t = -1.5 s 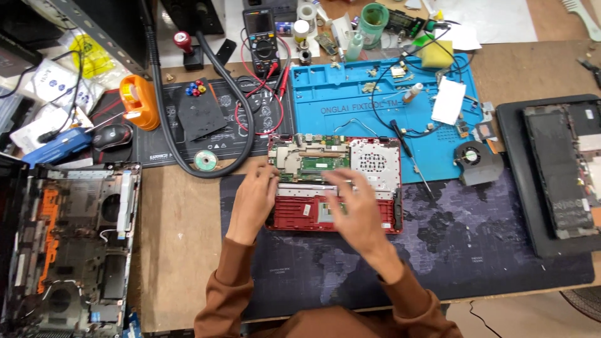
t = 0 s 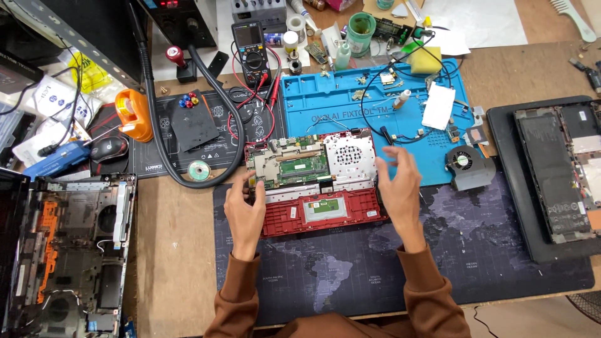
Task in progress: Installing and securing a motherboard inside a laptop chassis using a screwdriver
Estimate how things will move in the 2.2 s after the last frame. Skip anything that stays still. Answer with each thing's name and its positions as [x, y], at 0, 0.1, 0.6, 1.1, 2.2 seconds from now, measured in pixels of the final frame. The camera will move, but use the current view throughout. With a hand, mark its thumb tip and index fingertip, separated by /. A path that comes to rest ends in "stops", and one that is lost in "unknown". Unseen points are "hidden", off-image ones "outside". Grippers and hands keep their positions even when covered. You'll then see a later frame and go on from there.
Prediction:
black and blue screwdriver: [391, 143] [396, 153] [390, 134] [302, 27] outside
left hand: [258, 182]/[255, 172] [259, 180]/[256, 167] [251, 149]/[255, 142] [253, 111]/[247, 106] [248, 112]/[248, 108]
right hand: [380, 159]/[384, 150] [389, 156]/[394, 145] [391, 134]/[392, 128] [334, 50]/[342, 39] outside

